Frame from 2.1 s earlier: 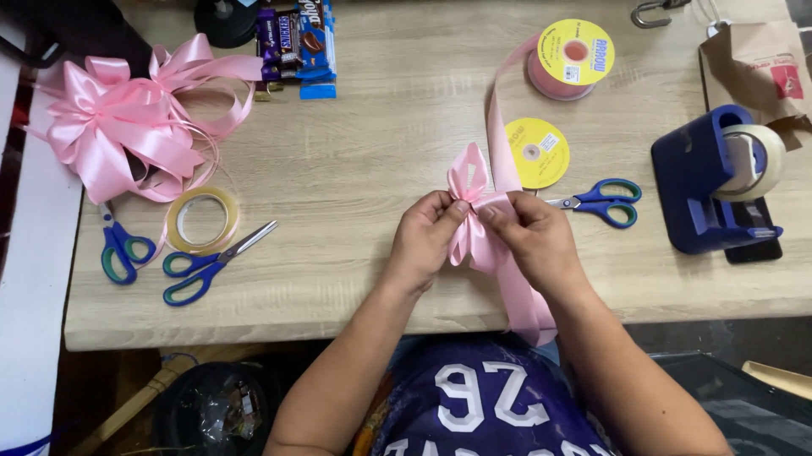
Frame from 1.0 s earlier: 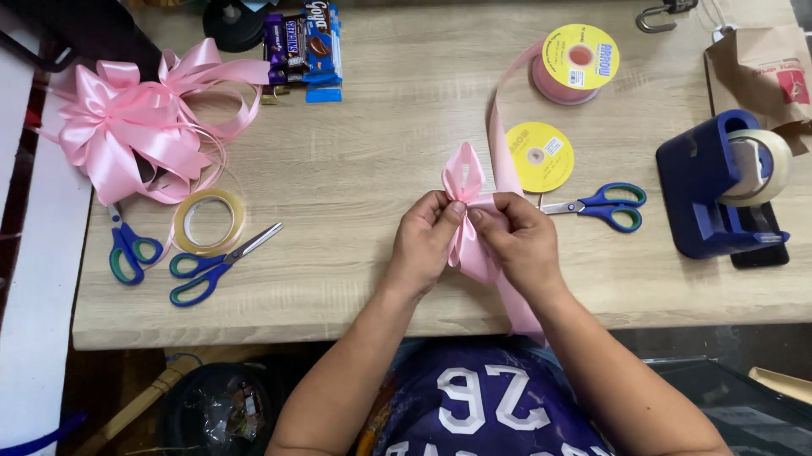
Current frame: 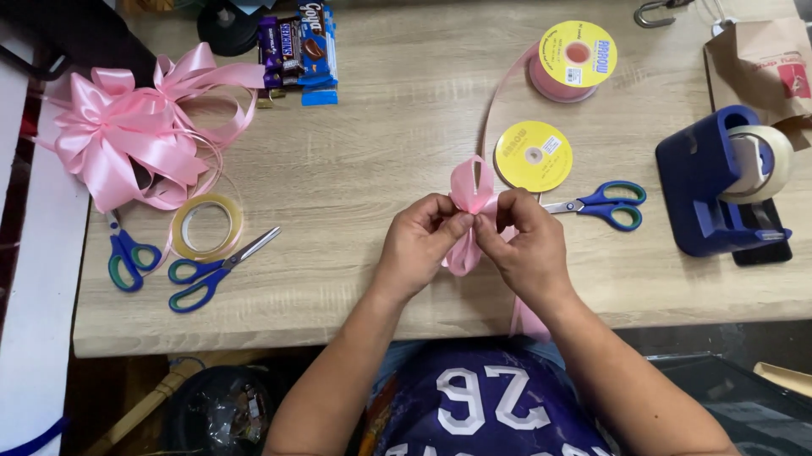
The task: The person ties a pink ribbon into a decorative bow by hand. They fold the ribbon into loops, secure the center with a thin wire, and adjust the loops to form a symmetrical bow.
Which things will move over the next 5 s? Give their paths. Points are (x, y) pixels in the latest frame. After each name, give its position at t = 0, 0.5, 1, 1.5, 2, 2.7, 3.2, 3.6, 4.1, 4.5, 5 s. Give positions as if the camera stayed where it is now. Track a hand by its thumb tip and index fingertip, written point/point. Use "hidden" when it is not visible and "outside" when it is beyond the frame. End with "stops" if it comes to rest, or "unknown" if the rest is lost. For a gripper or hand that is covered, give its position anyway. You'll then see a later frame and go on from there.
pink satin ribbon bow: (472, 215) (473, 217) (476, 218) (475, 220) (476, 222) (476, 223) (474, 223) (474, 224) (454, 212) (464, 218) (468, 231)
left hand: (474, 217)/(469, 218) (470, 213)/(470, 216) (478, 222)/(472, 220) (473, 216)/(474, 215) (480, 226)/(475, 223) (474, 225)/(475, 219) (470, 225)/(471, 227) (475, 228)/(468, 231) (448, 213)/(452, 214) (459, 220)/(455, 221) (474, 232)/(470, 222)
right hand: (477, 219)/(490, 218) (477, 219)/(484, 218) (482, 224)/(497, 226) (481, 227)/(486, 223) (486, 225)/(497, 228) (485, 226)/(489, 226) (482, 224)/(491, 228) (482, 225)/(490, 226) (485, 252)/(466, 220) (495, 255)/(473, 220) (496, 262)/(473, 226)

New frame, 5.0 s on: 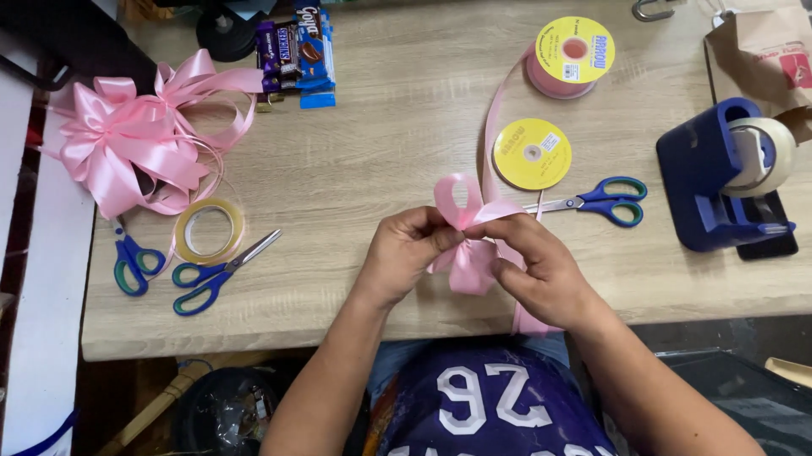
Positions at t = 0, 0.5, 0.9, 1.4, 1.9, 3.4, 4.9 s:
pink satin ribbon bow: (464, 232) (465, 226) (465, 225) (459, 227) (455, 228) (453, 242) (439, 242)
left hand: (471, 232)/(466, 223) (466, 227)/(465, 214) (461, 231)/(456, 218) (462, 227)/(458, 224) (451, 223)/(455, 214) (441, 237)/(443, 237) (427, 234)/(430, 234)
right hand: (494, 262)/(469, 227) (501, 258)/(479, 227) (493, 258)/(477, 224) (488, 264)/(465, 225) (496, 255)/(479, 229) (493, 261)/(486, 256) (512, 176)/(518, 171)

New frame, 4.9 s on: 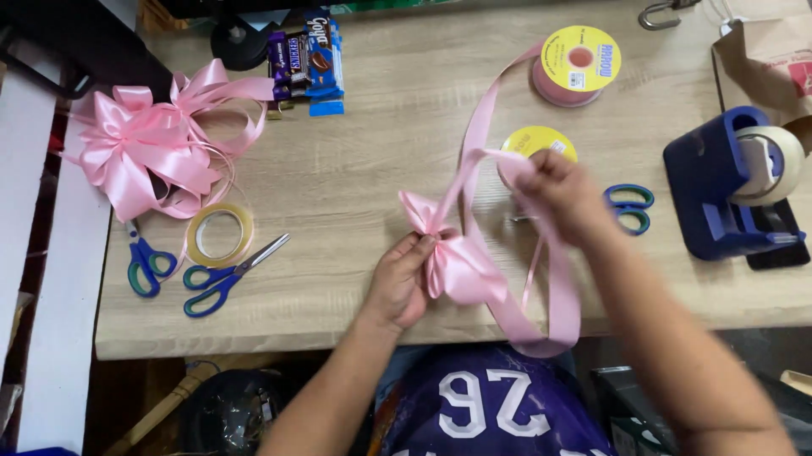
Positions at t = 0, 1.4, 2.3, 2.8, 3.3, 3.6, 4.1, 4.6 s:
pink satin ribbon bow: (444, 246) (477, 242) (460, 227) (463, 224) (463, 222) (469, 233) (471, 233) (478, 238)
left hand: (433, 238)/(435, 237) (470, 240)/(473, 230) (445, 225)/(447, 209) (451, 224)/(452, 222) (445, 225)/(446, 223) (459, 232)/(455, 227) (463, 233)/(458, 232) (472, 243)/(467, 236)
right hand: (518, 180)/(524, 175) (496, 195)/(508, 199) (470, 234)/(476, 225) (457, 233)/(471, 230) (468, 230)/(468, 222) (474, 243)/(476, 231) (478, 246)/(481, 235) (481, 245)/(496, 239)

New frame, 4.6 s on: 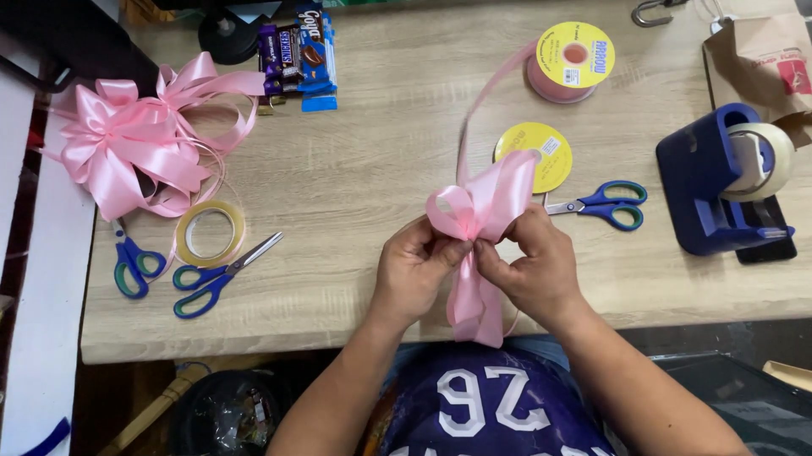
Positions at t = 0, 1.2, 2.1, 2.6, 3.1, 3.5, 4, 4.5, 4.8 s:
left hand: (469, 241)/(463, 234) (469, 251)/(467, 239) (473, 248)/(472, 239) (476, 251)/(472, 245) (473, 243)/(476, 238) (469, 244)/(468, 247) (475, 244)/(471, 254) (472, 241)/(457, 248) (440, 235)/(449, 241)
right hand: (477, 244)/(491, 238) (485, 251)/(489, 241) (490, 253)/(490, 242) (489, 253)/(493, 246) (488, 252)/(486, 244) (492, 246)/(494, 236) (483, 244)/(497, 243) (484, 261)/(482, 246) (486, 286)/(461, 245)

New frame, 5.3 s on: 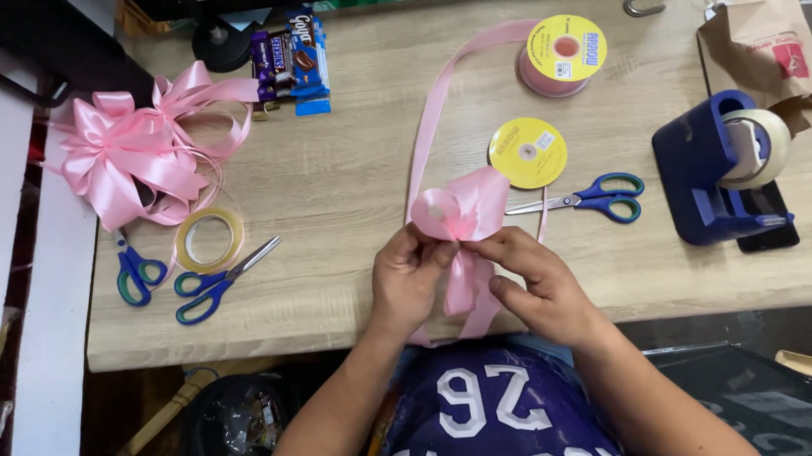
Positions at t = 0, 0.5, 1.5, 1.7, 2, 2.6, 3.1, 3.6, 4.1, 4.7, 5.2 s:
pink satin ribbon bow: (461, 239) (466, 254) (466, 274) (452, 259) (473, 247) (461, 234) (459, 226) (452, 221) (453, 230) (460, 231) (467, 236)
left hand: (453, 244)/(448, 239) (463, 260)/(459, 248) (454, 273)/(447, 260) (437, 255)/(435, 248) (463, 245)/(469, 236) (452, 230)/(454, 222) (447, 218)/(448, 218) (438, 217)/(443, 208) (445, 228)/(448, 216) (451, 231)/(448, 222) (455, 240)/(451, 226)
right hand: (490, 278)/(465, 243) (495, 287)/(469, 256) (558, 193)/(514, 223) (494, 315)/(502, 310) (554, 169)/(513, 167) (530, 236)/(531, 237) (479, 256)/(470, 249) (481, 310)/(477, 259) (470, 265)/(475, 251) (462, 240)/(464, 231) (477, 251)/(473, 240)

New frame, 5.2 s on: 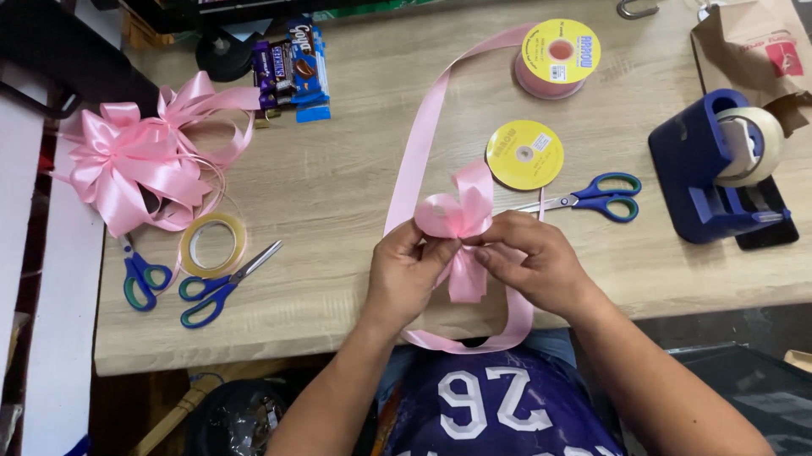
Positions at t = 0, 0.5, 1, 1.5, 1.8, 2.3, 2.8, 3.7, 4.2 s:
pink satin ribbon bow: (463, 238) (431, 229) (335, 236) (449, 233) (449, 241) (436, 254) (437, 229) (440, 218) (421, 222)
left hand: (452, 242)/(448, 228) (416, 224)/(424, 211) (331, 233)/(333, 188) (428, 225)/(438, 197) (427, 236)/(436, 210) (421, 248)/(427, 221) (426, 220)/(430, 215) (432, 207)/(428, 214) (412, 213)/(412, 207)
right hand: (474, 252)/(469, 242) (515, 279)/(506, 260) (589, 279)/(580, 282) (488, 228)/(520, 192) (477, 236)/(474, 243) (468, 240)/(462, 219) (492, 234)/(476, 218) (449, 225)/(425, 203) (522, 217)/(496, 176)

